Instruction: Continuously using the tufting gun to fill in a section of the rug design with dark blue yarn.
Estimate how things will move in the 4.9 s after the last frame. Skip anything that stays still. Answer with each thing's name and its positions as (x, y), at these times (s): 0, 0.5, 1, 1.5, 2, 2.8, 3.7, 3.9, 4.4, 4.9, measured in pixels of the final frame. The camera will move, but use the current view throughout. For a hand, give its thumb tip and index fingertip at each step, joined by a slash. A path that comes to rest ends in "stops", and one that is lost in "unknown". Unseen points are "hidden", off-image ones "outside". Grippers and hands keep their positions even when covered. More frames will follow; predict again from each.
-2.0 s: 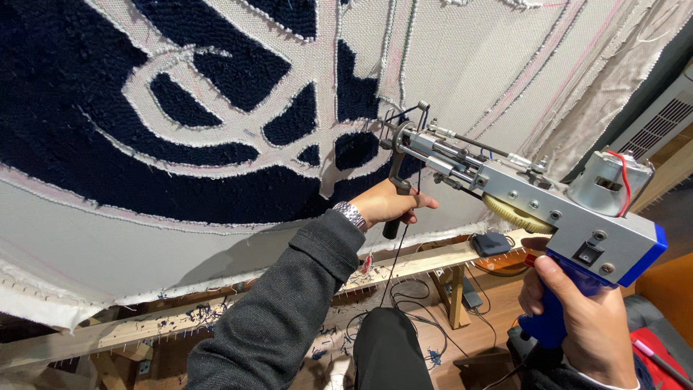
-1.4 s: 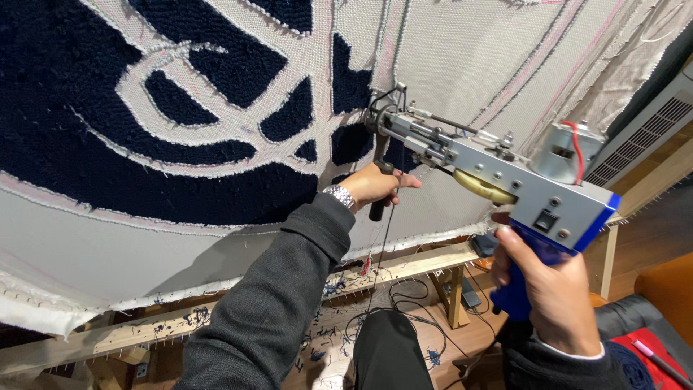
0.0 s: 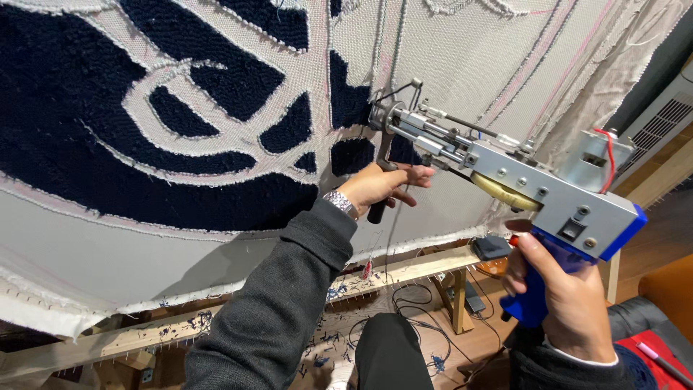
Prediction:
silver tufting gun with blue handle: (519, 181) (573, 211) (527, 205) (522, 201) (488, 178) (492, 163) (563, 206) (592, 215) (538, 209) (529, 203)
left hand: (422, 174)/(434, 177) (457, 200)/(452, 212) (429, 204)/(436, 211) (425, 200)/(434, 207) (412, 181)/(416, 186) (416, 163)/(420, 164) (453, 188)/(460, 199) (469, 193)/(473, 200) (445, 206)/(447, 214) (439, 205)/(443, 211)
right hand: (522, 241)/(517, 241) (573, 280)/(562, 276) (535, 267)/(544, 269) (526, 259)/(536, 261) (490, 230)/(492, 241) (493, 218)/(492, 224) (565, 273)/(554, 266) (594, 285)/(569, 262) (548, 273)/(555, 278) (538, 262)/(541, 266)

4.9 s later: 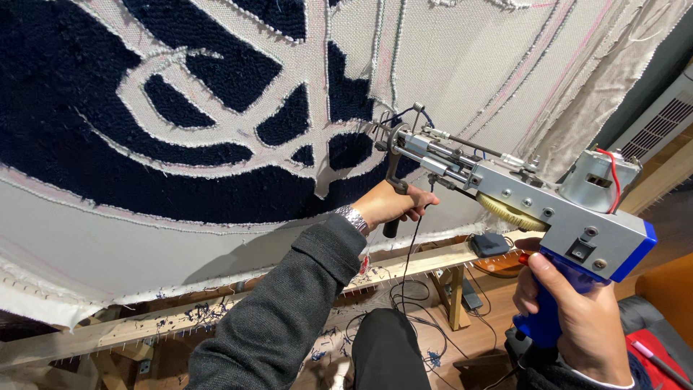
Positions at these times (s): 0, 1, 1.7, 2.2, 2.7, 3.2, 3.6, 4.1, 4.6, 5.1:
silver tufting gun with blue handle: (524, 199) (482, 166) (489, 154) (522, 179) (576, 206) (527, 202) (525, 197) (489, 168) (492, 161) (502, 153)
left hand: (435, 201)/(438, 207) (417, 175)/(411, 179) (419, 161)/(420, 160) (428, 176)/(440, 175) (464, 194)/(466, 200) (441, 204)/(441, 211) (440, 201)/(440, 208) (421, 180)/(419, 182) (422, 169)/(421, 170) (426, 158)/(433, 154)
right hand: (532, 259)/(534, 263) (485, 218)/(480, 226) (489, 209)/(484, 214) (524, 241)/(520, 251) (574, 274)/(571, 283) (536, 261)/(545, 266) (533, 257)/(538, 263) (492, 222)/(496, 228) (494, 215)/(491, 223) (509, 209)/(496, 214)

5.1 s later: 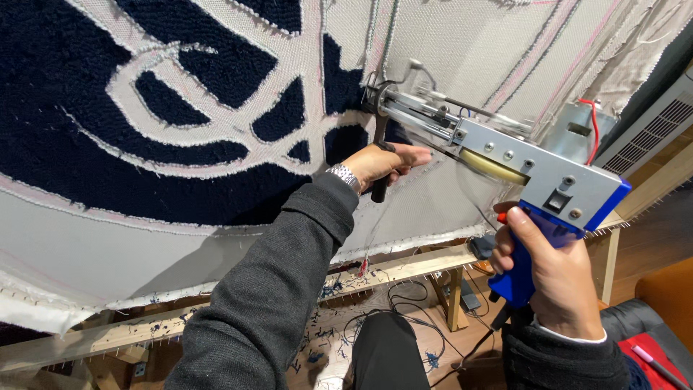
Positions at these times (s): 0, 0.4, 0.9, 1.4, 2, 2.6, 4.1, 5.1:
silver tufting gun with blue handle: (506, 157) (538, 188) (594, 246) (580, 263) (592, 268) (599, 273) (591, 275) (590, 277)
left hand: (427, 162)/(433, 157) (446, 178)/(456, 174) (470, 212)/(474, 211) (383, 152)/(384, 154) (363, 106)/(362, 110) (373, 181)/(373, 187) (373, 143)/(350, 138) (368, 250)/(334, 254)
right hand: (513, 216)/(500, 220) (541, 251)/(545, 253) (600, 313)/(567, 289) (594, 329)/(564, 305) (607, 336)/(578, 309) (613, 340)/(582, 312) (609, 343)/(584, 320) (611, 345)/(584, 325)

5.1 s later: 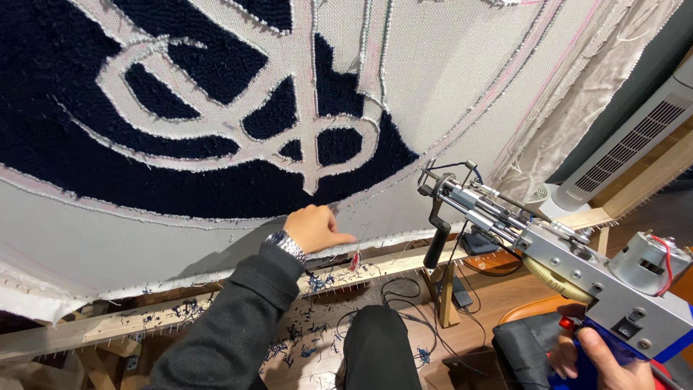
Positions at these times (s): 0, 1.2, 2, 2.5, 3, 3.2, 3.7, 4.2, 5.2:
silver tufting gun with blue handle: (570, 270) (524, 274) (492, 293) (484, 300) (457, 303) (452, 309) (428, 351) (437, 344) (503, 365)
dark blue yarn ball: hidden hidden (608, 374) (608, 374) (608, 374) (608, 374) (608, 374) (608, 374) (621, 363)
left hand: (358, 243)/(323, 247) (372, 279)/(365, 275) (391, 290)/(384, 289) (356, 309)/(352, 308) (362, 327)/(355, 340) (360, 329)/(342, 341) (356, 364)/(348, 359) (357, 368)/(350, 360) unknown
right hand: (587, 334)/(563, 316) (564, 342)/(537, 316) (502, 371)/(516, 329) (451, 349)/(457, 324) (427, 355)/(433, 341) (429, 351)/(431, 345) (418, 389)/(419, 353) (423, 385)/(422, 362) (571, 379)/(632, 361)

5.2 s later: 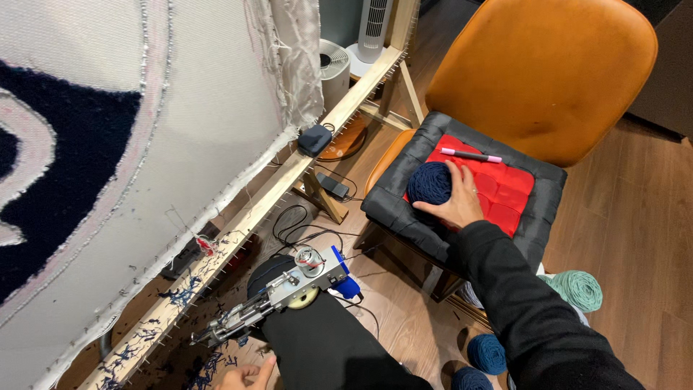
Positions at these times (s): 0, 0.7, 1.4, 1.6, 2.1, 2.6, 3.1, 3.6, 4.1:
dark blue yarn ball: (430, 185) (420, 194) (396, 227) (386, 236) (331, 252) (357, 256) (342, 222) (415, 257) (386, 232)
right hand: (417, 210)/(444, 168) (440, 179)/(401, 171) (410, 200)/(380, 192) (384, 232)/(381, 172) (401, 209)/(393, 206) (494, 193)/(482, 206) (450, 242)/(447, 251) (398, 263)/(398, 218) (479, 287)/(475, 307)

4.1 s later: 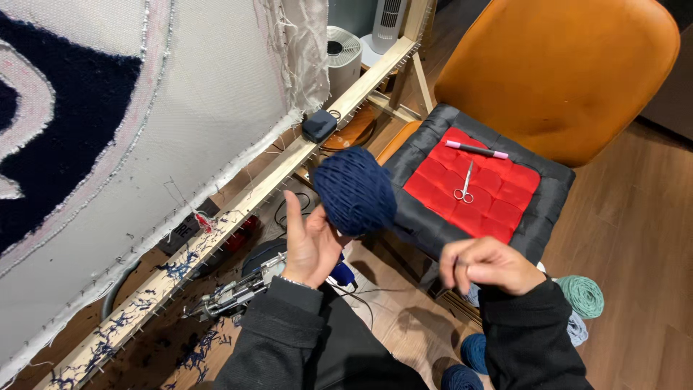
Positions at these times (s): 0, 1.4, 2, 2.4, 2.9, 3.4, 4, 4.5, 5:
dark blue yarn ball: (353, 193) (315, 189) (358, 204) (355, 233) (305, 196) (348, 234) (321, 194) (306, 204) (317, 189)
left hand: (280, 196)/(351, 197) (243, 192)/(311, 190) (276, 193)/(352, 203) (292, 194)/(356, 205) (226, 198)/(300, 192) (278, 194)/(348, 209) (241, 195)/(319, 192) (231, 194)/(303, 186) (244, 199)/(309, 187)
right hand: (463, 272)/(459, 293) (439, 218)/(430, 207) (371, 223)/(368, 202) (378, 213)/(368, 214) (422, 220)/(419, 218) (373, 228)/(369, 230) (391, 238)/(406, 191) (412, 204)/(405, 221) (372, 234)/(381, 190)

